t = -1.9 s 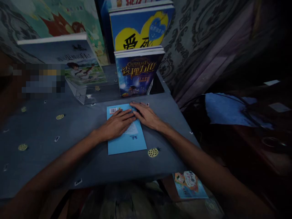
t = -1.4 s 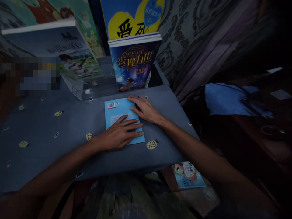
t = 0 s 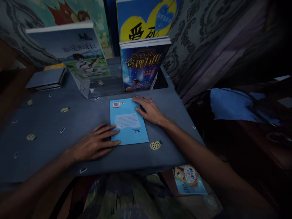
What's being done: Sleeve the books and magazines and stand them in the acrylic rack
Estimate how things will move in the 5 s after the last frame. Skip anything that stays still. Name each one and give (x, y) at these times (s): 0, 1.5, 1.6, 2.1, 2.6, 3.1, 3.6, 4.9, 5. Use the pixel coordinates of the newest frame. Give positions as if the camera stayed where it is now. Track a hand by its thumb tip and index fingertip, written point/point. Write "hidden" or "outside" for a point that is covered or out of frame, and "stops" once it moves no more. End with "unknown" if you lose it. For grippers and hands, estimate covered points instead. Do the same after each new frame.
light blue paperback with a girl in a straw hat: (128, 120) (126, 161) (126, 145) (120, 108) (125, 116) stops
left hand: (108, 147)/(121, 142) (87, 178)/(99, 170) (86, 155)/(99, 144) (99, 103)/(102, 103) (112, 106)/(109, 101) (112, 107)/(112, 104) (111, 108)/(114, 102) (136, 131)/(146, 130) (136, 136)/(148, 136)
right hand: (135, 108)/(130, 100) (145, 139)/(133, 131) (144, 142)/(133, 129) (137, 123)/(136, 125) (136, 124)/(140, 127) (141, 116)/(145, 121) (108, 105)/(106, 99) (134, 103)/(128, 96) (134, 103)/(129, 97)

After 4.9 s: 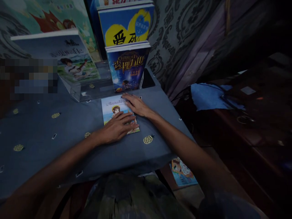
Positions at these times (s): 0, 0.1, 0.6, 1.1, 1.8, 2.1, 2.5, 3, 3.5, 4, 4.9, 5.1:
light blue paperback with a girl in a straw hat: (119, 114) (119, 114) (119, 116) (108, 121) (108, 119) (111, 116) (112, 115) (112, 116) (110, 117) (104, 120) (101, 120) (101, 120)
left hand: (129, 129)/(138, 126) (130, 133)/(140, 131) (126, 139)/(133, 138) (93, 139)/(102, 133) (123, 129)/(121, 118) (125, 120)/(122, 118) (125, 119)/(123, 118) (124, 119)/(123, 117) (125, 123)/(123, 117) (110, 128)/(111, 118) (109, 138)/(112, 133) (108, 137)/(112, 132)
right hand: (125, 102)/(120, 97) (125, 103)/(120, 97) (124, 103)/(120, 97) (128, 110)/(125, 108) (132, 104)/(127, 104) (134, 102)/(128, 103) (135, 102)/(129, 103) (136, 100)/(130, 103) (133, 111)/(129, 113) (127, 111)/(121, 110) (115, 125)/(107, 124) (116, 127)/(108, 126)

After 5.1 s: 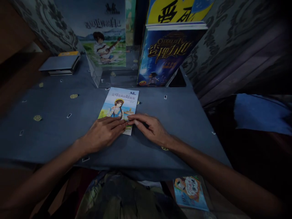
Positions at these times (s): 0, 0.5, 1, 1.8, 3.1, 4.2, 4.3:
light blue paperback with a girl in a straw hat: (119, 109) (118, 108) (119, 112) (118, 112) (95, 41) (95, 16) (99, 20)
left hand: (123, 130)/(127, 126) (123, 133)/(127, 127) (115, 104)/(114, 96) unknown
right hand: (134, 121)/(126, 118) (132, 134)/(123, 133) (126, 112)/(129, 98) (127, 126)/(130, 99) (113, 47)/(113, 46) (120, 24)/(119, 24) (122, 29)/(120, 30)

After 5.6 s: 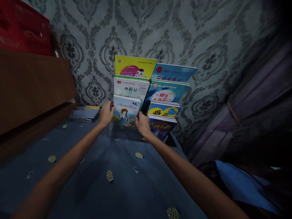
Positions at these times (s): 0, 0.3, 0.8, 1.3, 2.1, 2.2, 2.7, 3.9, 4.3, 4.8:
left hand: (113, 107)/(114, 104) (113, 107)/(114, 108) (113, 107)/(114, 108) (113, 107)/(115, 108) (113, 109)/(115, 107) (113, 110)/(114, 107) (108, 117)/(108, 111) (87, 118)/(88, 119) (88, 120)/(88, 119) (90, 119)/(91, 120)
right hand: (137, 117)/(135, 114) (137, 117)/(135, 114) (137, 116)/(135, 115) (138, 116)/(136, 113) (137, 118)/(135, 114) (137, 118)/(134, 114) (138, 122)/(136, 115) (136, 155)/(130, 153) stops

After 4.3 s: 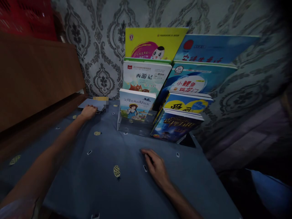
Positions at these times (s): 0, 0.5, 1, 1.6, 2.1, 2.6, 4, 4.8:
thin plain gray-blue booklet: (92, 105) (93, 104) (93, 104) (92, 108) (92, 108) (92, 118) (111, 148) (134, 161)
left hand: (96, 112)/(96, 111) (98, 111)/(99, 112) (100, 112)/(101, 109) (99, 115)/(100, 114) (95, 115)/(99, 111) (91, 124)/(98, 122) (104, 147)/(100, 140) (105, 137)/(105, 130)
right hand: (146, 154)/(139, 151) (146, 154)/(139, 152) (146, 155)/(138, 152) (145, 155)/(138, 152) (145, 155)/(138, 153) (145, 155)/(137, 153) (146, 157)/(140, 151) (176, 157)/(175, 148)

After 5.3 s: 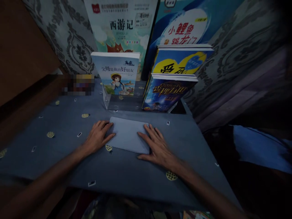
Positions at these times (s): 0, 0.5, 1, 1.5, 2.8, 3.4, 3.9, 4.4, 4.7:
thin plain gray-blue booklet: (128, 134) (132, 132) stops
left hand: (114, 133)/(114, 124) (119, 129)/(120, 123) (110, 120)/(116, 116) (109, 121)/(114, 114) (120, 130)/(125, 125) (152, 153)/(157, 147) (152, 133)/(155, 127) (141, 129)/(145, 123) (118, 125)/(122, 119)
right hand: (137, 156)/(137, 134) (143, 150)/(143, 131) (116, 148)/(108, 144) (118, 129)/(111, 127) (153, 128)/(146, 120) (156, 126)/(148, 119) (158, 125)/(151, 116) (153, 131)/(149, 121) (152, 132)/(149, 123)

